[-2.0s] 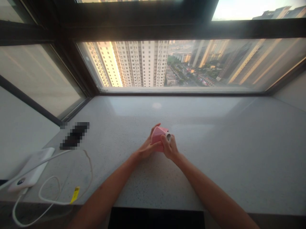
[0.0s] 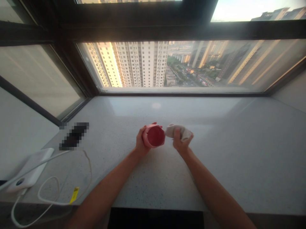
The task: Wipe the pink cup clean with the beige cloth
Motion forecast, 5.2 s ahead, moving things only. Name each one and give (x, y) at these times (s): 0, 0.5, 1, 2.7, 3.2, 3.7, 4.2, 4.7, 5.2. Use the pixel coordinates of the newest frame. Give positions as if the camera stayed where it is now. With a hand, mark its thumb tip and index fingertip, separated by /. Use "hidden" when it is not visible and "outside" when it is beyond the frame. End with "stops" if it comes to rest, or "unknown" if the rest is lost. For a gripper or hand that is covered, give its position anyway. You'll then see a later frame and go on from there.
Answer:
beige cloth: (178, 132) (152, 134) (158, 131) (148, 138) (153, 133) (150, 139) (155, 132) (159, 130) (156, 132)
left hand: (146, 125)/(156, 124) (151, 130)/(157, 126) (149, 129)/(158, 129) (164, 134)/(156, 127) (157, 130)/(154, 127) (154, 131)/(151, 128) (151, 128)/(153, 129) (148, 128)/(153, 129) unknown
right hand: (175, 127)/(173, 130) (153, 145)/(147, 132) (160, 140)/(154, 127) (150, 152)/(144, 140) (154, 146)/(148, 133) (151, 152)/(144, 140) (156, 141)/(151, 131) (159, 137)/(154, 127) (157, 140)/(150, 130)

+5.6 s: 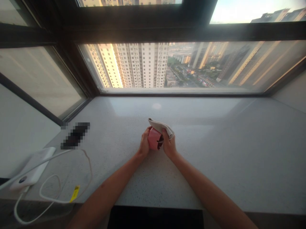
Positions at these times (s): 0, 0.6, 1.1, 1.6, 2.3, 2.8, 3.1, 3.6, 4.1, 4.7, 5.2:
pink faceted cup: (155, 139) (154, 137) (159, 137) (157, 134) (157, 133) (156, 135) (155, 135) (155, 135) (156, 135) (157, 134) (158, 133)
beige cloth: (162, 127) (169, 125) (163, 130) (164, 128) (166, 128) (159, 131) (160, 131) (159, 132) (160, 129) (163, 128) (166, 128)
left hand: (150, 129)/(155, 129) (147, 128)/(155, 126) (152, 130)/(157, 127) (162, 137)/(157, 125) (161, 137)/(156, 125) (160, 139)/(157, 131) (161, 139)/(157, 131) (160, 138)/(156, 133) (160, 139)/(156, 132) stops
right hand: (163, 129)/(158, 126) (170, 127)/(166, 125) (166, 134)/(162, 124) (165, 133)/(161, 124) (167, 131)/(163, 121) (156, 140)/(152, 127) (157, 141)/(152, 128) (155, 142)/(150, 130) (159, 138)/(154, 127) (162, 134)/(158, 123) (167, 129)/(162, 121)

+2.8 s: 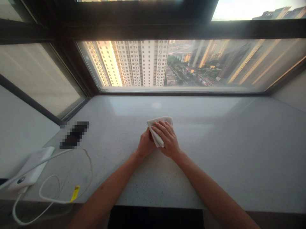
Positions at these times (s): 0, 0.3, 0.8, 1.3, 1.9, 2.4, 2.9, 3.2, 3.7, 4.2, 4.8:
beige cloth: (160, 130) (161, 130) (159, 131) (161, 129) (163, 127) (166, 127) (167, 127) (164, 127) (161, 128) (167, 127) (166, 126)
right hand: (157, 140)/(153, 126) (157, 140)/(153, 127) (155, 141)/(151, 129) (159, 137)/(154, 126) (163, 133)/(158, 122) (167, 128)/(162, 120) (166, 129)/(162, 121) (164, 129)/(159, 122) (158, 136)/(153, 126) (171, 124)/(164, 126) (164, 132)/(160, 121)

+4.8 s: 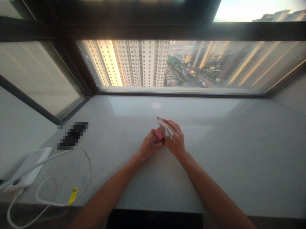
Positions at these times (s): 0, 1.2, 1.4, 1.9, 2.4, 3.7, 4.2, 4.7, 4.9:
beige cloth: (166, 128) (160, 131) (165, 128) (162, 130) (160, 131) (159, 132) (162, 126) (168, 129) (170, 128)
left hand: (164, 141)/(160, 133) (160, 139)/(158, 137) (163, 141)/(159, 130) (161, 140)/(158, 133) (158, 138)/(158, 138) unknown
right hand: (165, 133)/(160, 123) (156, 140)/(151, 128) (167, 126)/(161, 125) (158, 137)/(154, 125) (153, 139)/(148, 125) (149, 144)/(144, 129) (160, 126)/(155, 125) (169, 123)/(163, 126) (168, 126)/(160, 126)

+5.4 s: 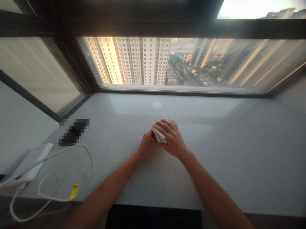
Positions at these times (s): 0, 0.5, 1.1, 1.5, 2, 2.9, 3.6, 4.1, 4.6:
pink faceted cup: (156, 135) (162, 131) (159, 133) (161, 132) (161, 132) (158, 133) (156, 134) (158, 134) (159, 133)
beige cloth: (163, 130) (170, 128) (164, 126) (173, 123) (170, 126) (163, 127) (164, 129) (163, 129) (166, 127)
right hand: (159, 138)/(152, 125) (173, 121)/(167, 125) (162, 128)/(158, 122) (173, 125)/(169, 119) (171, 122)/(167, 126) (161, 132)/(156, 122) (158, 137)/(155, 124) (158, 137)/(154, 125) (166, 131)/(161, 123)

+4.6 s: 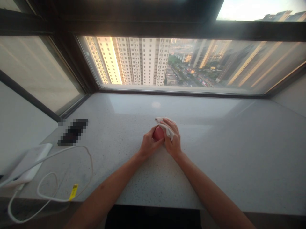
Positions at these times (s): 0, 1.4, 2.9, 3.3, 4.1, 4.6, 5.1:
right hand: (166, 131)/(161, 123) (169, 130)/(164, 120) (165, 132)/(161, 121) (168, 126)/(162, 123) (160, 136)/(155, 126) (163, 133)/(158, 124) (161, 136)/(155, 126)

